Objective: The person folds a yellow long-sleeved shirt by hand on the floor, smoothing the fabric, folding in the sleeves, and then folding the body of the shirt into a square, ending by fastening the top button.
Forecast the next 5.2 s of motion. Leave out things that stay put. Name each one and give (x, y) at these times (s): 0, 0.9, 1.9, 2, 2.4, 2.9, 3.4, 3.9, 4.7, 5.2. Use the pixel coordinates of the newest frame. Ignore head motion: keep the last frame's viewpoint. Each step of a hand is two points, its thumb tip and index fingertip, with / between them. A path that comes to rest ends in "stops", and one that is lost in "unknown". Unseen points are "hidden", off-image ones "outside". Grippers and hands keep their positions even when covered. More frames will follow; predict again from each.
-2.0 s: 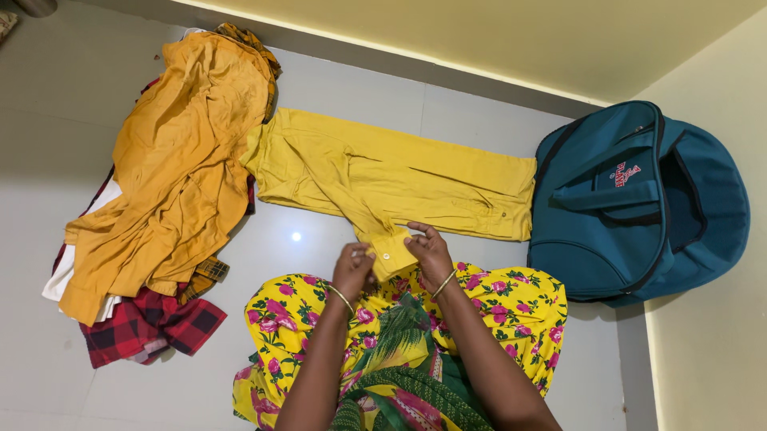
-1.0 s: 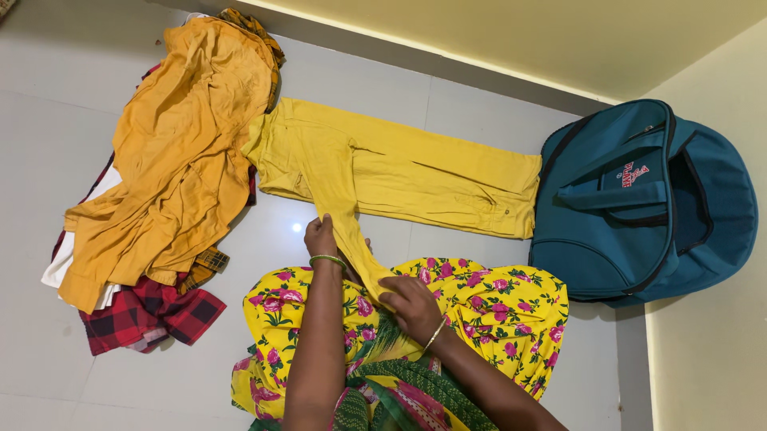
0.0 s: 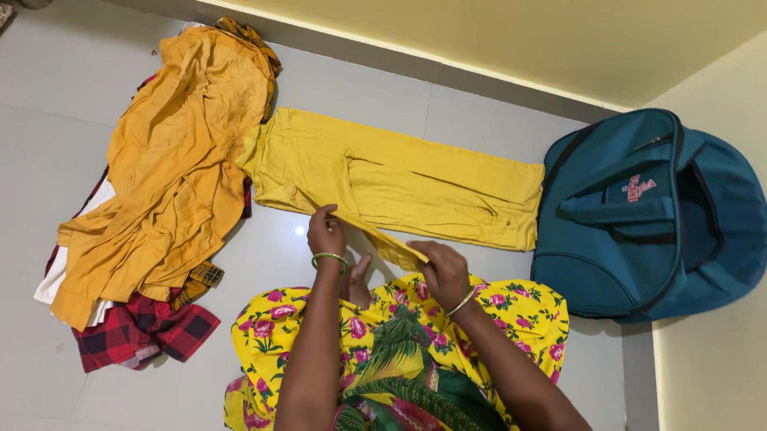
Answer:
yellow long-sleeved shirt: (391, 181) (396, 164) (394, 177) (392, 177) (392, 176) (391, 176) (392, 178) (393, 180) (388, 179) (385, 181)
left hand: (331, 223)/(334, 207) (302, 141)/(304, 140) (300, 132)/(287, 130) (303, 130)/(290, 134) (306, 126)/(299, 135) (303, 127)/(297, 135) (301, 129)/(297, 137) (300, 132)/(297, 138) (304, 123)/(290, 127) (298, 120)/(283, 125)
right hand: (423, 258)/(412, 245) (514, 138)/(509, 135) (432, 173)/(430, 166) (403, 178)/(401, 170) (351, 173)/(349, 161) (359, 174)/(354, 171) (355, 171)/(363, 168) (358, 181)/(354, 176) (372, 165)/(373, 145) (368, 178)/(379, 145)

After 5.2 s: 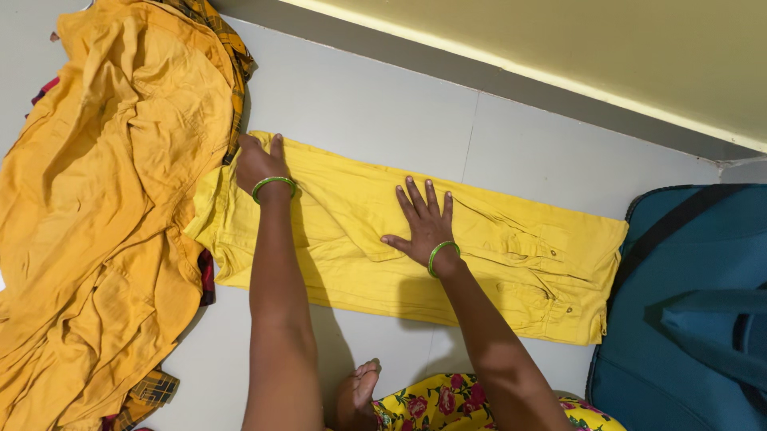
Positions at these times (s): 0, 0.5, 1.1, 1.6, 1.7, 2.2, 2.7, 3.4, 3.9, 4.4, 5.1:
left hand: (279, 137)/(256, 146) (270, 124)/(248, 133) (377, 203)/(363, 166) (400, 214)/(383, 176) (404, 218)/(387, 181) (407, 219)/(391, 180) (406, 219)/(390, 180) (404, 218)/(387, 179) (362, 190)/(334, 158) (314, 161)/(279, 130) (312, 156)/(271, 124)
right hand: (382, 240)/(400, 187) (382, 241)/(401, 187) (477, 245)/(488, 210) (547, 241)/(565, 230) (541, 238)/(559, 233) (551, 231)/(560, 231) (549, 231)/(560, 235) (514, 238)/(537, 210) (521, 239)/(544, 214) stops

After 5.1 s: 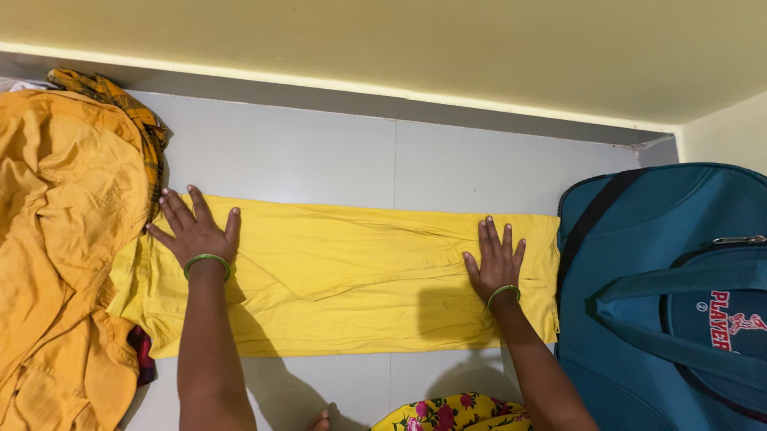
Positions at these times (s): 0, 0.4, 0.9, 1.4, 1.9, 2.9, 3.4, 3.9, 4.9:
yellow long-sleeved shirt: (348, 280) (345, 280) (345, 280) (345, 282) (347, 279) (340, 286) (340, 289) stops
left hand: (235, 210)/(187, 186) (236, 211)/(189, 186) (235, 217)/(188, 193) (277, 212)/(240, 186) (351, 258)/(331, 220) (335, 269)/(313, 234) stops
right hand: (467, 253)/(484, 224) (466, 253)/(483, 224) (466, 253)/(483, 222) (465, 254)/(482, 221) (463, 250)/(484, 218) (520, 249)/(537, 222) (521, 249)/(547, 249) (518, 251)/(532, 258) (490, 258)/(503, 242)

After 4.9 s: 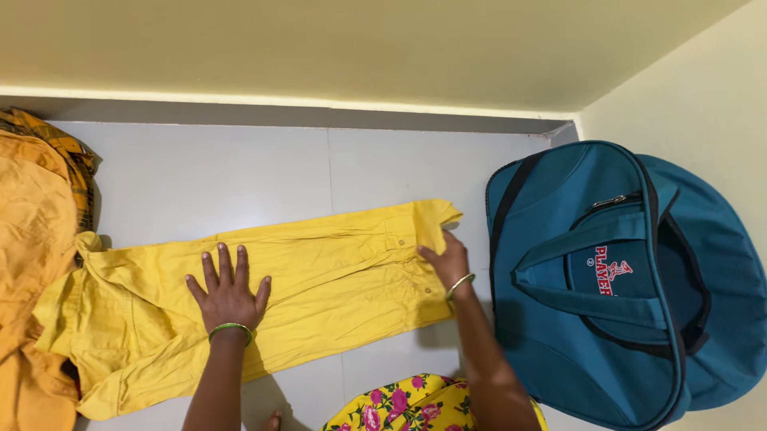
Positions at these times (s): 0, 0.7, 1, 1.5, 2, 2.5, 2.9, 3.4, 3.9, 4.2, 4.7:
yellow long-sleeved shirt: (270, 299) (234, 306) (237, 306) (235, 309) (236, 307) (240, 305) (260, 300) (264, 301) (260, 303) (261, 298) (268, 299)
left hand: (266, 279)/(239, 247) (263, 279)/(238, 248) (264, 279)/(238, 248) (263, 279)/(236, 249) (264, 280)/(238, 249) (266, 278)/(240, 247) (300, 274)/(277, 241) (306, 275)/(284, 242) (405, 350)/(388, 310) (404, 354)/(389, 313) (417, 305)/(387, 273)
right hand: (417, 247)/(429, 232) (348, 275)/(359, 248) (335, 294)/(334, 271) (351, 271)/(358, 234) (343, 270)/(342, 237) (336, 271)/(332, 239) (367, 274)/(366, 242) (357, 303)/(363, 263) (392, 279)/(390, 248) (393, 282)/(392, 253) (423, 291)/(444, 279)

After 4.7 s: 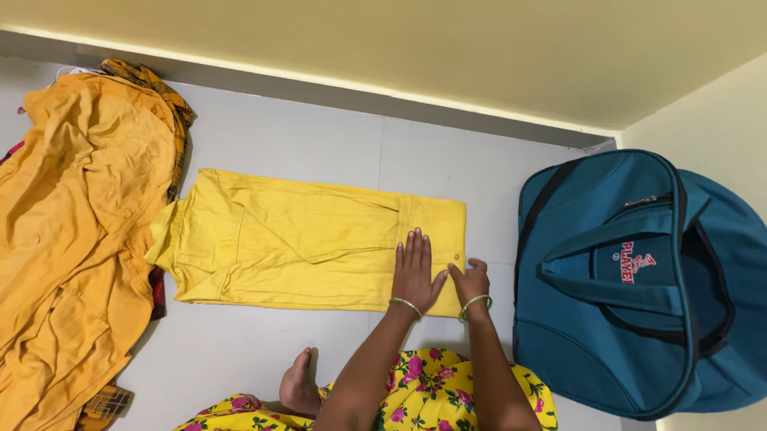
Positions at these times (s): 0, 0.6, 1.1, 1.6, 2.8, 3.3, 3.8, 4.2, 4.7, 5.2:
yellow long-sleeved shirt: (314, 245) (292, 240) (285, 241) (277, 244) (285, 246) (323, 232) (358, 248) stops
left hand: (446, 270)/(422, 238) (392, 239)/(398, 227) (330, 258)/(365, 247) (334, 271)/(320, 267) (340, 279)/(318, 274) (343, 279)/(332, 266) (318, 288)/(291, 272) (303, 295)/(297, 291) (309, 298)/(296, 299) (306, 295)/(295, 289)
right hand: (450, 267)/(471, 262) (405, 259)/(420, 236) (348, 249)/(365, 225) (359, 240)/(363, 211) (355, 229)/(358, 199) (393, 277)/(411, 249) (408, 337)/(421, 307) (404, 293)/(414, 259) (401, 286)/(408, 263) (412, 280)/(415, 269)

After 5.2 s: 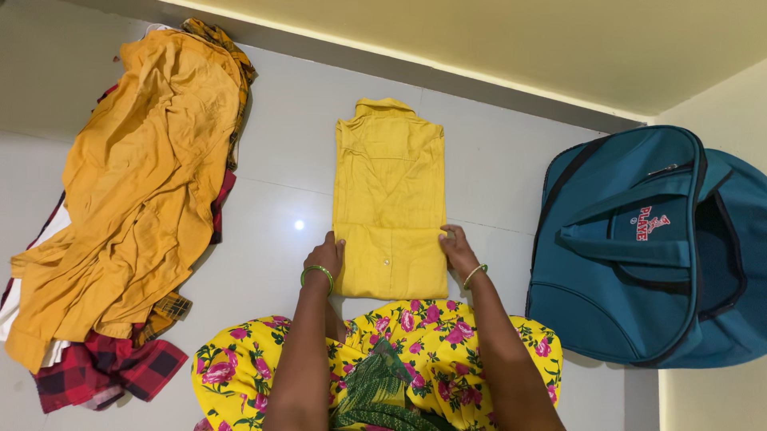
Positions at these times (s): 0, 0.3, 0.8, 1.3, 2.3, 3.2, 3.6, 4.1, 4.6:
left hand: (342, 241)/(332, 237) (349, 252)/(328, 241) (348, 253)/(330, 246) (378, 248)/(374, 219) (391, 262)/(384, 231) (384, 304)/(379, 260) (370, 290)/(378, 262) (366, 290)/(377, 261) (363, 283)/(359, 274)
right hand: (438, 239)/(441, 232) (437, 257)/(440, 253) (443, 262)/(452, 250) (419, 249)/(426, 226) (415, 257)/(431, 227) (414, 282)/(434, 248) (417, 308)/(403, 267) (421, 308)/(403, 269) (421, 298)/(412, 279)

